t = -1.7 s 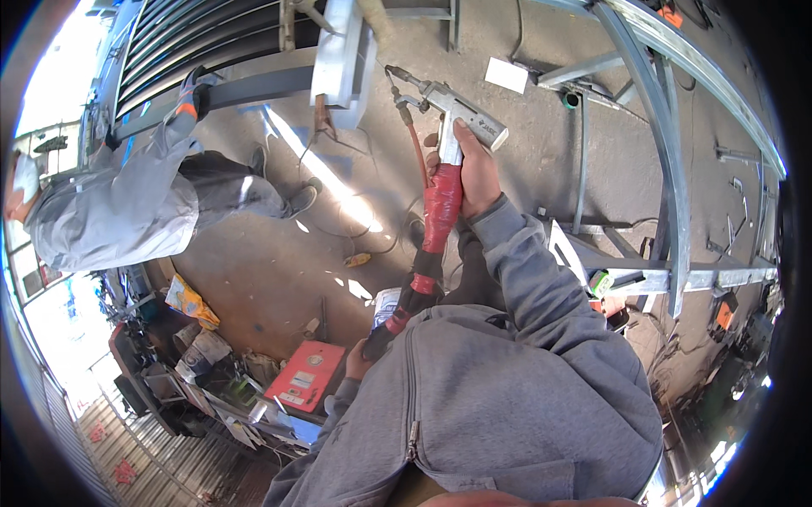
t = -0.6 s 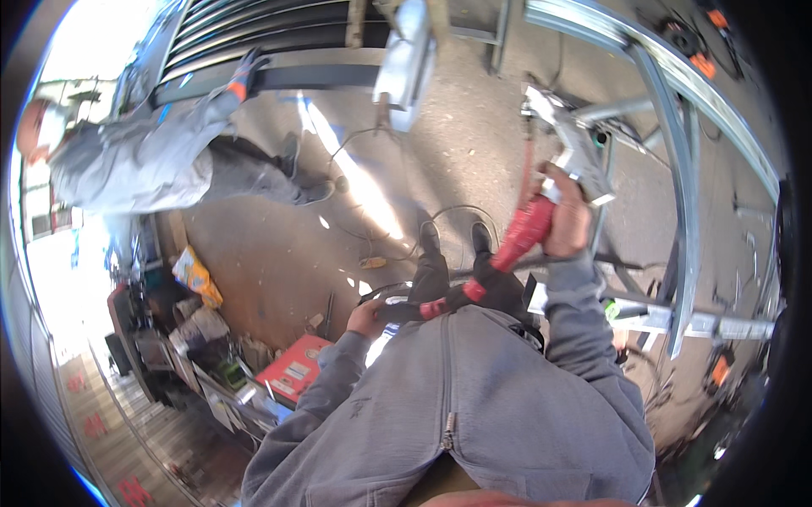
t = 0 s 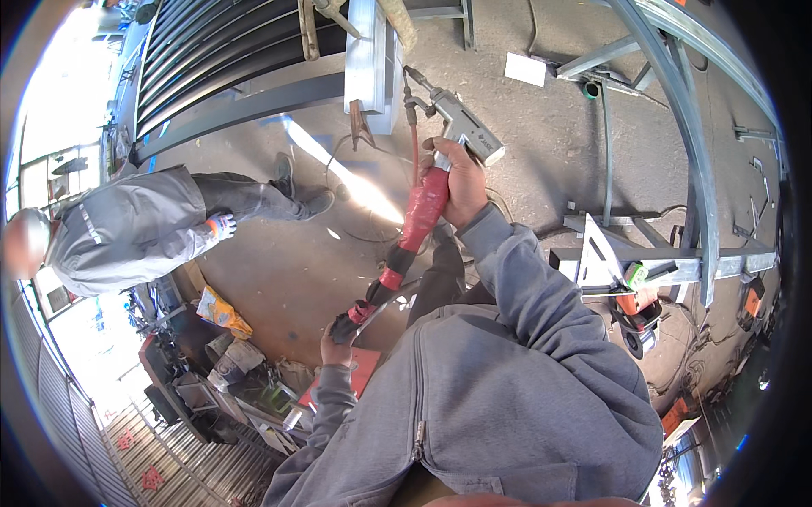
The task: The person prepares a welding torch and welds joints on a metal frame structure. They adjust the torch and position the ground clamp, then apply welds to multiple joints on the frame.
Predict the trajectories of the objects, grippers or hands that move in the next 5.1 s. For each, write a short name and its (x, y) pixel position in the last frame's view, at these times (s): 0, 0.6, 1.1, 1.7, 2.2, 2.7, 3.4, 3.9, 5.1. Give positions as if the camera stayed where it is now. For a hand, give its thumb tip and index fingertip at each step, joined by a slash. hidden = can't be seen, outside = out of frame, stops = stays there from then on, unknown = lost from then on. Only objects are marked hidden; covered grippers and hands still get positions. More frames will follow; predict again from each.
silver welding torch with red-taped hose: (454, 133) (442, 134) (439, 132) (440, 130) (482, 174) (463, 181) (541, 172) (579, 184) (590, 281)
copper ground clamp: (359, 124) (359, 124) (359, 124) (359, 124) (359, 124) (359, 124) (359, 124) (359, 124) (368, 140)
left hand: (355, 332)/(343, 319) (354, 333)/(345, 324) (360, 335)/(354, 326) (366, 332)/(359, 324) (376, 345)/(375, 333) (377, 351)/(377, 341) (387, 318)/(386, 310) (386, 287)/(386, 276) (353, 106)/(378, 123)
right hand: (437, 142)/(427, 146) (430, 139)/(422, 144) (427, 140)/(421, 146) (425, 137)/(420, 145) (458, 196)/(450, 188) (436, 208)/(430, 201) (521, 192)/(523, 157) (567, 202)/(566, 178) (558, 279)/(559, 271)

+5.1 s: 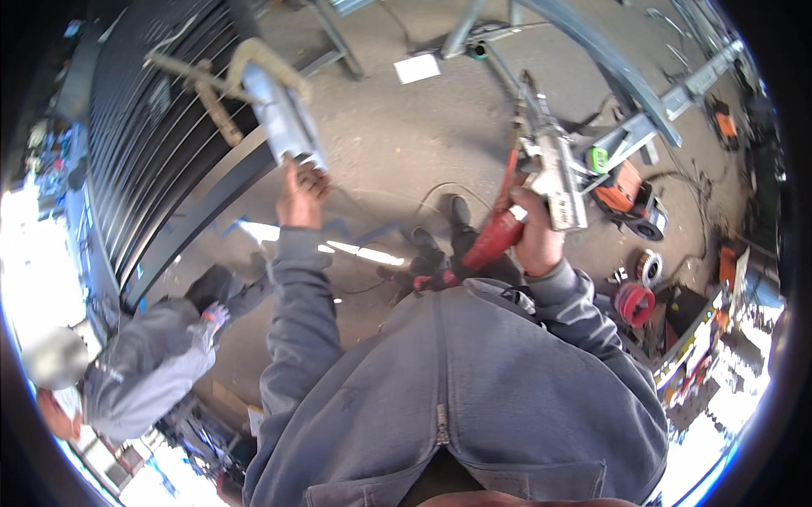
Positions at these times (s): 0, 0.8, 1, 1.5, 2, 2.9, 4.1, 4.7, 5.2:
silver welding torch with red-taped hose: (546, 175) (498, 171) (476, 186) (437, 224) (437, 227) (465, 183) (466, 119) (448, 131) (424, 190)
copper ground clamp: (308, 177) (352, 226) (307, 225) (344, 193) (384, 166) (407, 113) (419, 49) (391, 63) (369, 125)
left hand: (286, 160)/(313, 167) (332, 212)/(361, 209) (314, 218)/(332, 214) (344, 210)/(327, 151) (337, 172)/(340, 146) (398, 268)/(372, 227) (459, 273)/(437, 269) (454, 278)/(434, 270) (440, 304)/(427, 297)
right hand: (519, 191)/(516, 185) (464, 202)/(463, 190) (447, 221)/(450, 198) (431, 241)/(423, 213) (440, 240)/(424, 195) (452, 216)/(446, 177) (441, 139)/(444, 115) (423, 162)/(421, 132) (398, 217)/(397, 206)

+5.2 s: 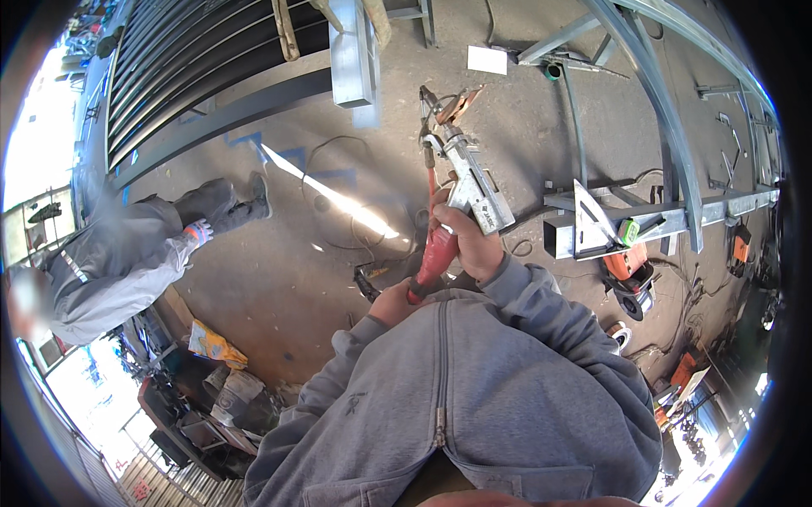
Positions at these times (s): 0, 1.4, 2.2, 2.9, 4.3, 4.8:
silver welding torch with red-taped hose: (467, 188) (429, 226) (412, 181) (442, 203) (450, 249) (451, 235)
copper ground clamp: (457, 105) (412, 148) (381, 117) (413, 129) (464, 158) (486, 156)
left hand: (432, 301)/(420, 288) (393, 329)/(382, 323) (410, 302)/(402, 295) (405, 270)/(408, 249) (334, 196)/(372, 157) (363, 211)/(396, 172)
right hand: (440, 208)/(441, 196) (398, 256)/(400, 228) (378, 217)/(383, 209) (419, 233)/(421, 215) (470, 285)/(450, 241) (478, 254)/(448, 227)

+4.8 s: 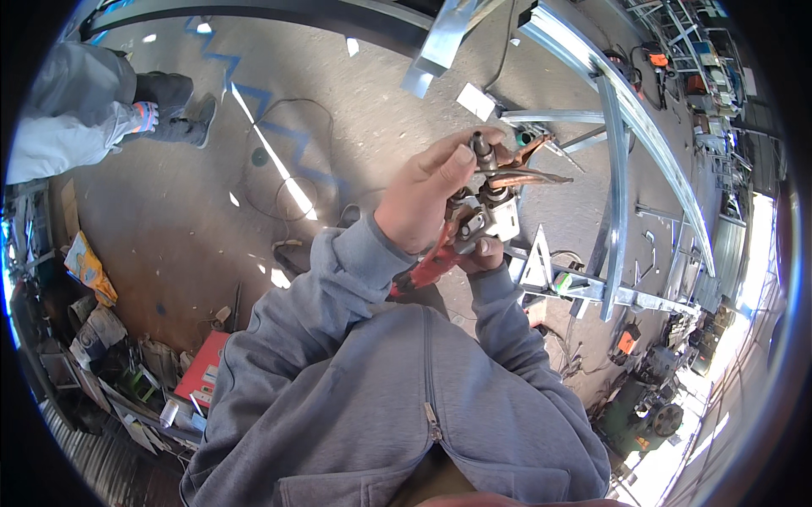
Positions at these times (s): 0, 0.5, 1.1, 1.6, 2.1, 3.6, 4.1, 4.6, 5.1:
silver welding torch with red-taped hose: (488, 215) (490, 209) (455, 172) (445, 161) (444, 159) (415, 147) (412, 146) (414, 151) (460, 192)
copper ground clamp: (523, 169) (510, 150) (454, 98) (441, 85) (434, 81) (425, 76) (420, 75) (420, 80) (458, 106)
left hand: (466, 151)/(495, 139) (455, 123)/(482, 118) (409, 211)/(426, 220) (409, 205)/(424, 203) (417, 212)/(435, 214) (404, 214)/(422, 211) (409, 218)/(429, 215) (409, 220)/(430, 218) (422, 238)/(438, 236)
right hand: (482, 246)/(452, 215) (473, 236)/(458, 207) (420, 189)/(423, 183) (407, 178)/(420, 171) (412, 179)/(444, 153) (400, 182)/(440, 141) (407, 189)/(442, 142) (410, 193)/(440, 148) (434, 214)/(453, 187)

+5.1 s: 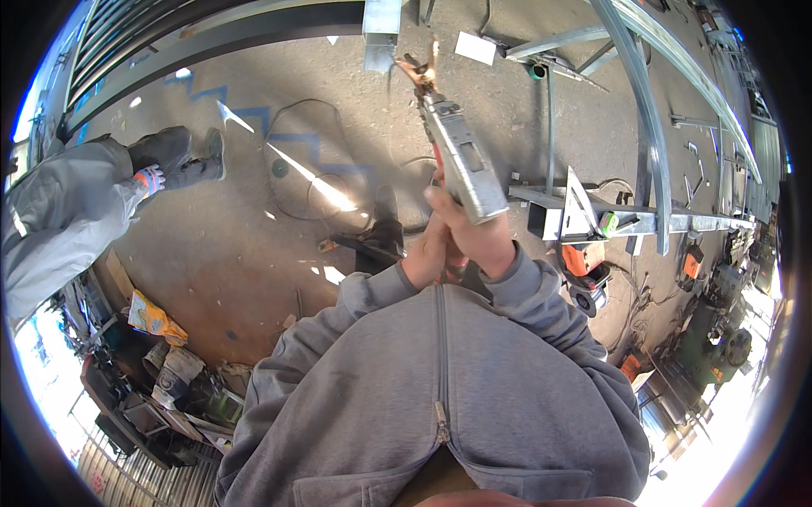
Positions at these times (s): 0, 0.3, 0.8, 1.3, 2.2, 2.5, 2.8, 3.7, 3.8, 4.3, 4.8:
silver welding torch with red-taped hose: (462, 158) (509, 170) (529, 170) (452, 127) (410, 123) (406, 124) (405, 126) (545, 174) (554, 170) (553, 90) (571, 58)
copper ground clamp: (421, 70) (477, 78) (509, 81) (400, 52) (364, 49) (364, 49) (368, 52) (525, 67) (542, 63) outside outside
left hand: (438, 216)/(458, 207) (481, 226)/(482, 209) (496, 233)/(490, 214) (445, 192)/(453, 172) (428, 186)/(457, 184) (424, 186)/(454, 181) (426, 189)/(455, 182) (512, 234)/(506, 189) (518, 230)/(509, 185) (498, 215)/(483, 168) (316, 245)/(304, 230)
right hand: (432, 195)/(446, 159) (476, 206)/(475, 181) (495, 205)/(494, 166) (422, 164)/(432, 148) (401, 159)/(415, 108) (394, 158)/(414, 109) (397, 161)/(418, 111) (532, 209)/(509, 170) (545, 205)/(516, 165) (553, 101)/(545, 82) (588, 32)/(574, 27)

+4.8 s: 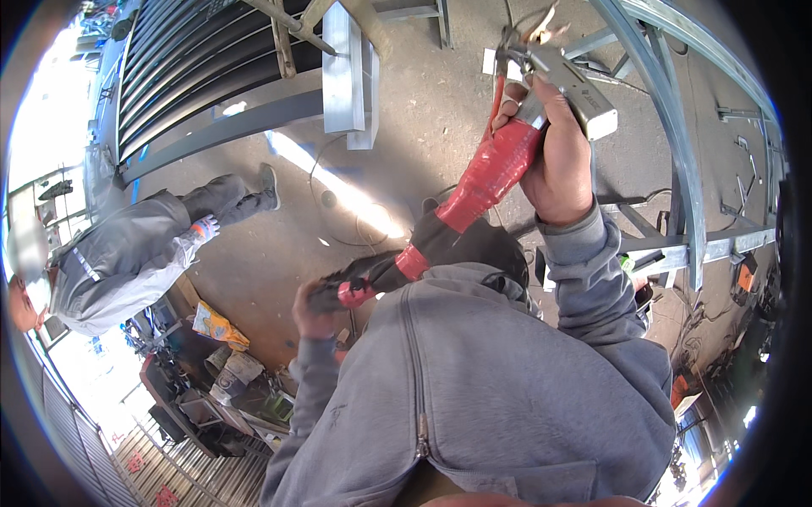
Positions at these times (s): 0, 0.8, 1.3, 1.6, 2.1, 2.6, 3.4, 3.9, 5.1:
silver welding torch with red-taped hose: (546, 104) (467, 57) (465, 45) (459, 45) (457, 46) (455, 41) (489, 35) (467, 25) (452, 31)
copper ground clamp: (542, 30) (419, 55) (417, 50) (412, 53) (412, 55) (411, 52) (464, 61) (423, 40) (413, 44)
left hand: (333, 293)/(323, 281) (280, 367)/(225, 355) (273, 319)/(208, 312) (259, 324)/(200, 312) (249, 322)/(195, 305) (254, 327)/(197, 306) (305, 295)/(279, 252) (224, 305)/(175, 310) (224, 295)/(171, 276)
right hand: (539, 84)/(527, 76) (471, 81)/(450, 88) (463, 73)/(446, 79) (458, 76)/(445, 79) (456, 74)/(442, 80) (456, 69)/(440, 77) (513, 67)/(503, 84) (477, 66)/(468, 74) (458, 65)/(449, 76)

